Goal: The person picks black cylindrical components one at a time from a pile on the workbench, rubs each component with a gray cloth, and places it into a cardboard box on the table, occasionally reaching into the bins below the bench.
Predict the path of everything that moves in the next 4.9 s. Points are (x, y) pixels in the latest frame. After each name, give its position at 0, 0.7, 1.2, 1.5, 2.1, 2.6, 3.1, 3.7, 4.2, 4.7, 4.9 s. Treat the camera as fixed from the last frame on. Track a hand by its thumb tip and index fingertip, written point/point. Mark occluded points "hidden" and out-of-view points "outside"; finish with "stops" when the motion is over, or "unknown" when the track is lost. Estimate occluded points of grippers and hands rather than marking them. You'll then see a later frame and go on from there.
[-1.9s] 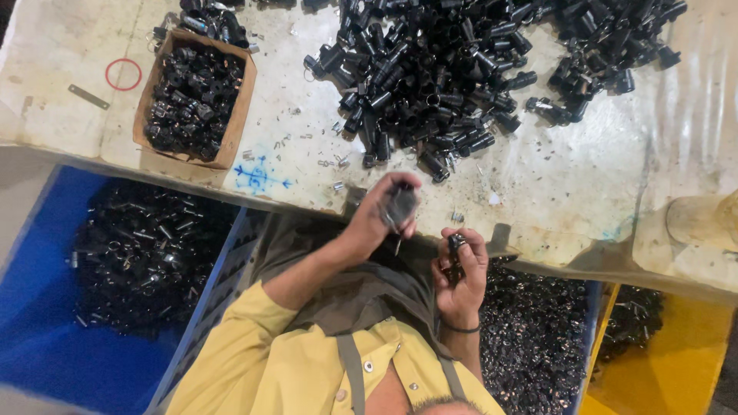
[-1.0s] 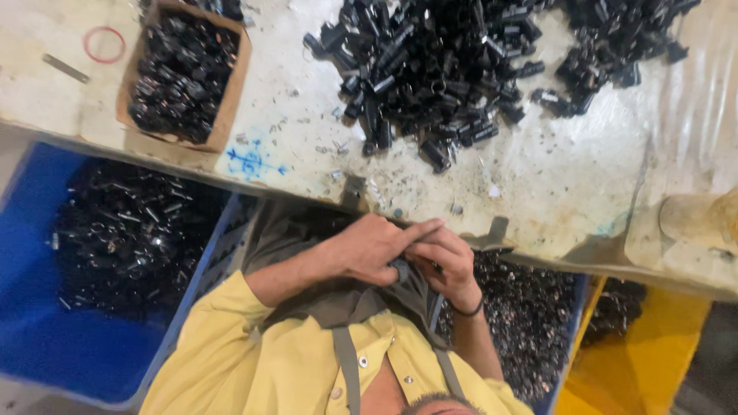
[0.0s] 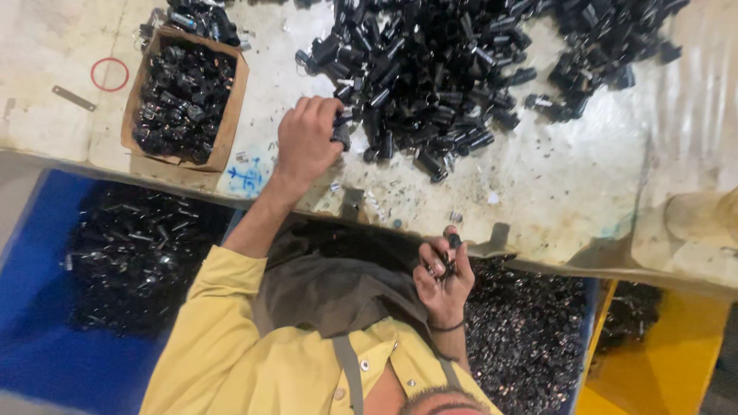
gray cloth: (341, 136) (398, 288) (398, 282) (390, 291) (346, 127) (325, 184) (389, 298) (381, 306) (297, 165) (286, 155) (340, 177)
handful of small black caps: (449, 255) hidden hidden hidden (403, 262) (428, 259) hidden hidden (418, 258) (413, 277) (418, 262)
black cylindrical component: (343, 115) (399, 267) (399, 261) hidden hidden hidden hidden hidden hidden hidden hidden
black cylindrical component: hidden hidden hidden hidden (347, 96) (342, 165) (390, 280) hidden hidden hidden hidden
left hand: (339, 140)/(338, 112) (396, 286)/(424, 224) (396, 279)/(418, 216) (381, 290)/(418, 227) (344, 128)/(338, 89) (359, 172)/(353, 161) (381, 300)/(416, 233) (369, 308)/(416, 242) (297, 170)/(308, 126) (313, 145)/(310, 145) (337, 176)/(334, 165)
right hand: (464, 244)/(453, 229) (403, 267)/(411, 259) (405, 266)/(410, 259) (394, 273)/(395, 266) (413, 245)/(388, 231) (442, 253)/(430, 234) (395, 281)/(400, 271) (388, 287)/(390, 279) (432, 242)/(411, 242) (428, 266)/(414, 260) (435, 252)/(425, 253)

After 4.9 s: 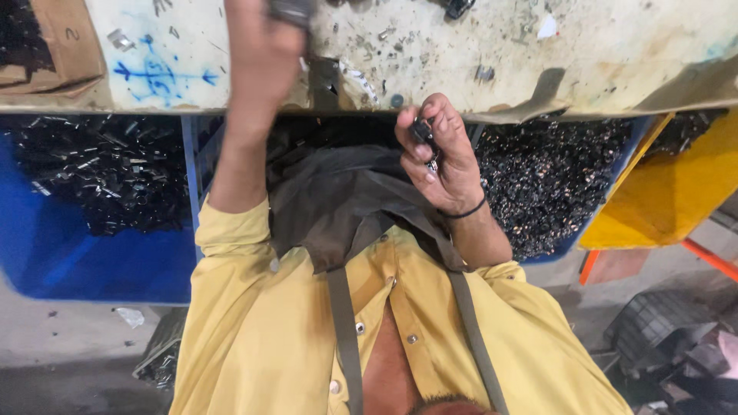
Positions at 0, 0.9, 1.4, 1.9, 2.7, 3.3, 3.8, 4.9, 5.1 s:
gray cloth: (292, 9) (395, 215) (370, 129) (343, 36) (393, 201) (385, 202) (394, 203) (315, 150) (300, 140)
handful of small black caps: (426, 138) (460, 135) (480, 133) (455, 146) hidden hidden hidden (431, 137) (422, 146)
black cylindrical component: hidden hidden hidden (362, 9) (400, 168) (388, 179) hidden hidden hidden
left hand: (286, 9)/outside (392, 219)/(423, 127) (248, 184)/(243, 120) (336, 41)/(347, 4) (409, 191)/(414, 115) (379, 201)/(422, 108) (383, 200)/(430, 115) unknown
right hand: (448, 122)/(435, 123) (405, 193)/(411, 180) (481, 130)/(484, 101) (480, 126)/(442, 126) (406, 187)/(428, 163) (393, 182)/(402, 168) (398, 185)/(404, 173) (459, 126)/(440, 112) (443, 139)/(440, 111)

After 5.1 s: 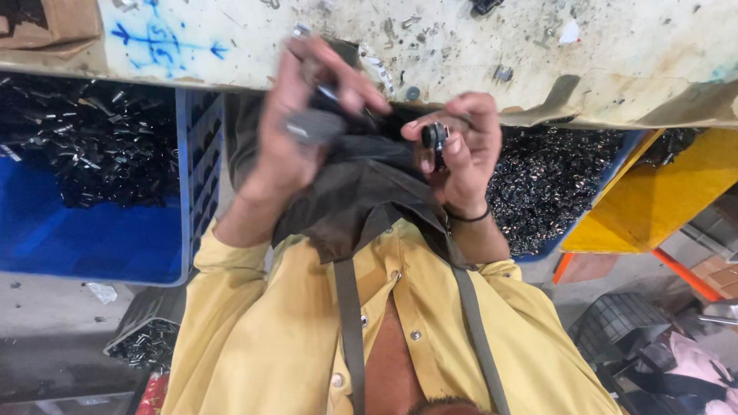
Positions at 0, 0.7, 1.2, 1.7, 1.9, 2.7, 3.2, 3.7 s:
gray cloth: (312, 127) (390, 201) (336, 193) (341, 161) (343, 149) (352, 100) outside (396, 184)
handful of small black caps: (435, 143) hidden hidden (471, 115) (495, 135) (467, 128) (448, 124) hidden
black cylindrical component: (340, 104) (390, 168) hidden hidden hidden hidden hidden hidden
black cylindrical component: hidden hidden hidden hidden outside (371, 116) outside (392, 149)
left hand: (308, 91)/(333, 76) (398, 180)/(415, 92) (320, 192)/(358, 122) outside outside (365, 81)/(379, 92) outside (413, 173)/(413, 89)
right hand: (457, 138)/(456, 108) (406, 171)/(410, 169) (385, 174)/(383, 174) (492, 111)/(469, 95) (523, 124)/(513, 94) (404, 120)/(406, 88) (468, 106)/(432, 107) (445, 167)/(450, 146)

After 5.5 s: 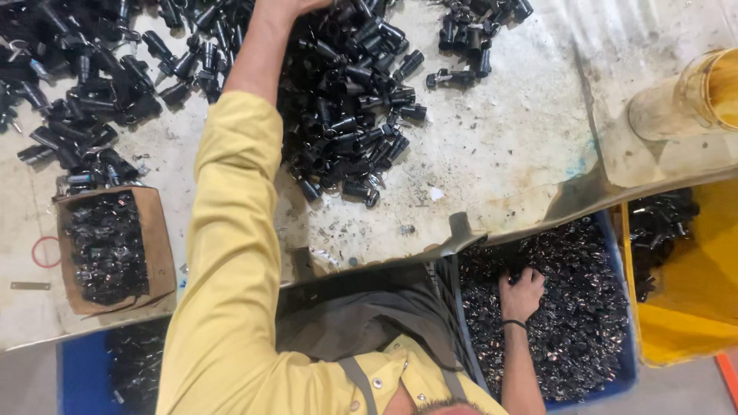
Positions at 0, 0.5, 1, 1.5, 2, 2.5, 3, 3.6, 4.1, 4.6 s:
gray cloth: hidden hidden hidden hidden (367, 323) (359, 318) (343, 323) (324, 329) (359, 357) (329, 366)
handful of small black caps: hidden (553, 285) (567, 297) (572, 310) (408, 293) (375, 296) (370, 285) (389, 291) hidden hidden
black cylindrical component: hidden hidden hidden hidden hidden hidden hidden (308, 318) (352, 335) hidden
right hand: (502, 257)/(528, 253) (545, 263)/(554, 258) (610, 281)/(591, 269) (609, 298)/(595, 293) (423, 269)/(410, 270) (381, 298)/(382, 290) (378, 266)/(359, 272) (403, 282)/(389, 271) (361, 334)/(361, 325) (374, 339)/(367, 329)

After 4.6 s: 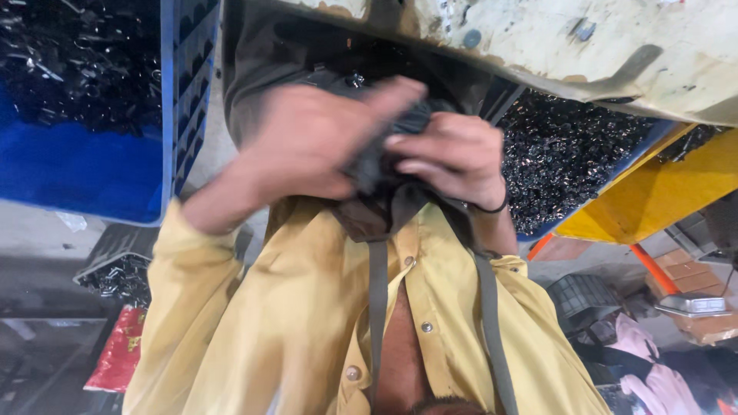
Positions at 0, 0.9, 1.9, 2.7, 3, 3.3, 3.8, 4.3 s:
gray cloth: (367, 171) (337, 113) outside (351, 138) (354, 106) (359, 49) (372, 56) (386, 63)
handful of small black caps: hidden (463, 120) (475, 139) (447, 123) (438, 118) (428, 113) (479, 137) (496, 132)
left hand: (343, 175)/(407, 75) (326, 111)/(354, 86) outside (365, 123)/(410, 39) (285, 49)/outside (367, 28)/outside outside (428, 45)/outside
right hand: (423, 154)/(422, 138) (460, 113)/(453, 93) (501, 124)/(485, 107) (417, 163)/(418, 158) (463, 135)/(465, 105) (452, 71)/(424, 62) (493, 127)/(495, 91) (485, 132)/(489, 105)

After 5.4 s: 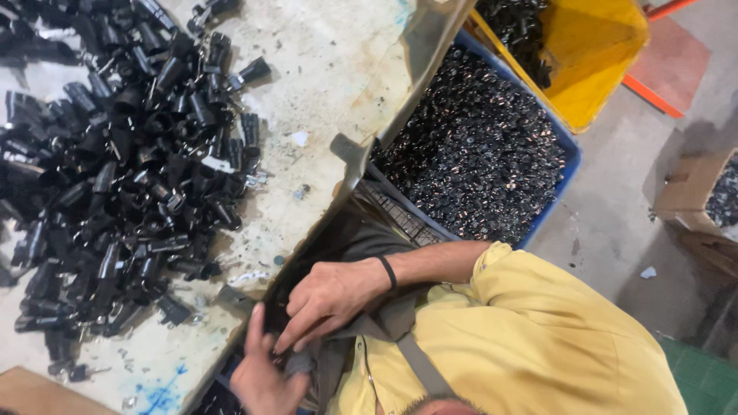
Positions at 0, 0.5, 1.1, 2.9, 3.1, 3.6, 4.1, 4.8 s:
gray cloth: (299, 365) (187, 325) (166, 357) hidden (237, 376) (317, 351) (311, 358) (130, 303)
handful of small black caps: hidden (320, 279) (332, 261) (306, 272) (292, 285) hidden hidden (329, 254)
left hand: (298, 354)/(249, 309) (193, 338)/(120, 354) (144, 354)/(129, 350) unknown
right hand: (308, 343)/(296, 343) (317, 265)/(292, 276) (328, 241)/(313, 242) (302, 260)/(276, 261) (295, 274)/(277, 277) (310, 340)/(296, 343) (319, 327)/(305, 335) (329, 232)/(310, 243)

